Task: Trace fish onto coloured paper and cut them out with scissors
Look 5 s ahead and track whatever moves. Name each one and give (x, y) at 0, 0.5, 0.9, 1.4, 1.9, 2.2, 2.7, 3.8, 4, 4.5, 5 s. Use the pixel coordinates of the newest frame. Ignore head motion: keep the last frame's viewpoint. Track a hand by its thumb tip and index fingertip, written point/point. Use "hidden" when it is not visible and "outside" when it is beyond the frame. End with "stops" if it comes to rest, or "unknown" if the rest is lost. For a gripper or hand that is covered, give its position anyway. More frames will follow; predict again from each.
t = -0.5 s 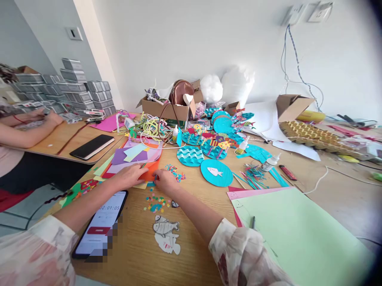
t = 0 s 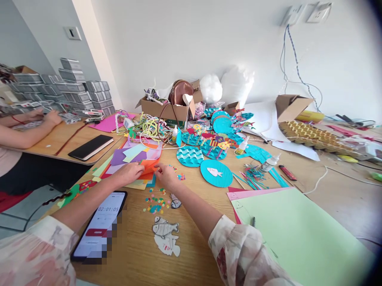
left hand: (141, 170)/(140, 176) (139, 172)/(139, 173) (137, 166)/(133, 170) (135, 164)/(134, 166) (135, 167)/(143, 165) (137, 180)/(144, 176) (141, 172)/(142, 175) (133, 170)/(131, 172) (134, 173)/(132, 170) (131, 178)/(136, 172) (130, 182)/(141, 169)
right hand: (156, 172)/(153, 168) (147, 167)/(148, 165) (149, 172)/(149, 171) (152, 178)/(151, 174) (152, 178)/(151, 178) (150, 180)/(150, 177) (147, 170)/(148, 168) (160, 162)/(160, 162) (155, 167)/(154, 166) (149, 173)/(151, 170) (163, 169)/(163, 168)

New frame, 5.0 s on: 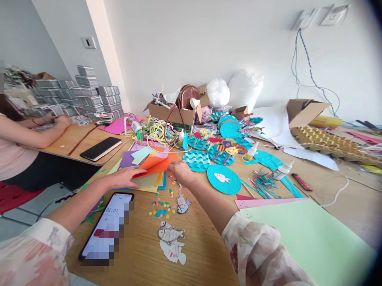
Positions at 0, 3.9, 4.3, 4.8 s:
orange paper sheet: (159, 164) (300, 278) (224, 248) (237, 224)
stack of coloured paper sheets: (136, 158) (151, 169) stops
left hand: (137, 184)/(147, 172) (234, 212)/(250, 222) (205, 220)/(215, 222) (208, 212)/(205, 207)

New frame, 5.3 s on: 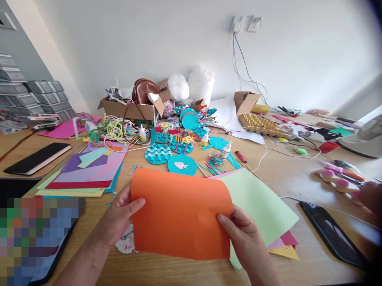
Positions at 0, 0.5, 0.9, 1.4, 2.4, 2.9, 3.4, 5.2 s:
orange paper sheet: (181, 214) (192, 210) (167, 177) (151, 218) (156, 214) (157, 219) (158, 219) (101, 217)
left hand: (147, 197)/(148, 180) (145, 188)/(137, 173) (143, 206)/(151, 200) (136, 188)/(138, 184) (120, 182)/(130, 175) (128, 181)/(148, 178) (138, 192)/(138, 179) (89, 207)/(85, 188)
right hand: (218, 214)/(213, 208) (219, 207)/(206, 201) (137, 239)/(136, 212) (200, 194)/(201, 184) (188, 199)/(187, 192) (186, 200)/(185, 196) (186, 199)/(187, 197) (239, 199)/(237, 200)

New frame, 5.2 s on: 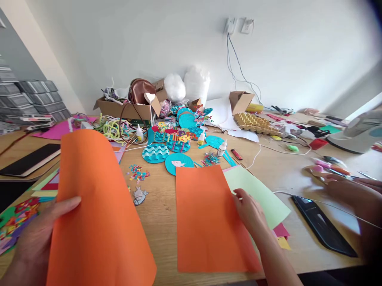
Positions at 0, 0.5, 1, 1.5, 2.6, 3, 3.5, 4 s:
orange paper sheet: (98, 214) (154, 210) (155, 215) (172, 211) (176, 210) (174, 210) (159, 217) (133, 224)
orange paper sheet: (209, 218) (206, 187) stops
stack of coloured paper sheets: (53, 180) (53, 180) (53, 180) (53, 180) (77, 162) stops
left hand: (87, 204)/(82, 187) (136, 199)/(148, 180) (135, 201)/(139, 184) (108, 184)/(114, 169) (96, 172)/(105, 162) (92, 174)/(102, 169) (94, 176)/(100, 164) (96, 175)/(105, 172)
right hand: (234, 194)/(232, 196) (183, 202)/(167, 205) (180, 205)/(178, 201) (194, 200)/(190, 199) (199, 200)/(194, 194) (198, 200)/(192, 194) (184, 200)/(179, 198) (156, 200)/(152, 198)

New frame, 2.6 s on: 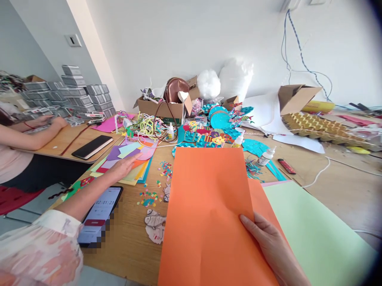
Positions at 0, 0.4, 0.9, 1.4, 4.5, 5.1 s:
orange paper sheet: (209, 218) (206, 217) (192, 221) (166, 221) hidden hidden
stack of coloured paper sheets: (125, 155) (125, 154) (124, 155) (123, 154) (128, 142) (125, 160)
left hand: (134, 164)/(141, 155) (132, 165)/(138, 161) (132, 167)/(137, 157) (134, 167)/(140, 165) (117, 150)/(126, 148) (143, 178)/(152, 167)
right hand: (239, 214)/(231, 206) (237, 214)/(228, 205) (222, 211)/(214, 206) (190, 203)/(184, 199) unknown

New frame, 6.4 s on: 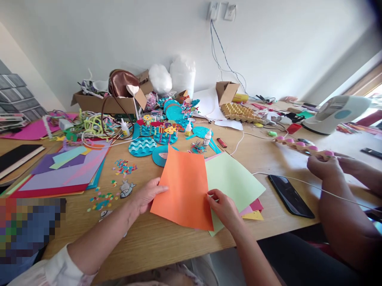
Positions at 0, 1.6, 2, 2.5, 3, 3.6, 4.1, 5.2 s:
orange paper sheet: (184, 189) (156, 185) (156, 193) (173, 201) (175, 201) (167, 195) stops
grey pen: hidden (195, 192) (209, 193) (224, 184) (202, 192) (199, 193) (199, 192) (184, 207)
left hand: (172, 189)/(174, 179) (129, 166)/(140, 139) (134, 180)/(146, 148) (143, 200)/(143, 172) (146, 219)/(153, 202) (118, 225)/(129, 216) (146, 247)/(156, 227) (146, 244)/(157, 227)
right hand: (209, 197)/(207, 197) (194, 206)/(190, 201) (211, 188)/(199, 188) (210, 194)/(207, 183) (205, 203)/(197, 197) (201, 201)/(196, 196) (199, 199)/(196, 196) (187, 214)/(184, 213)

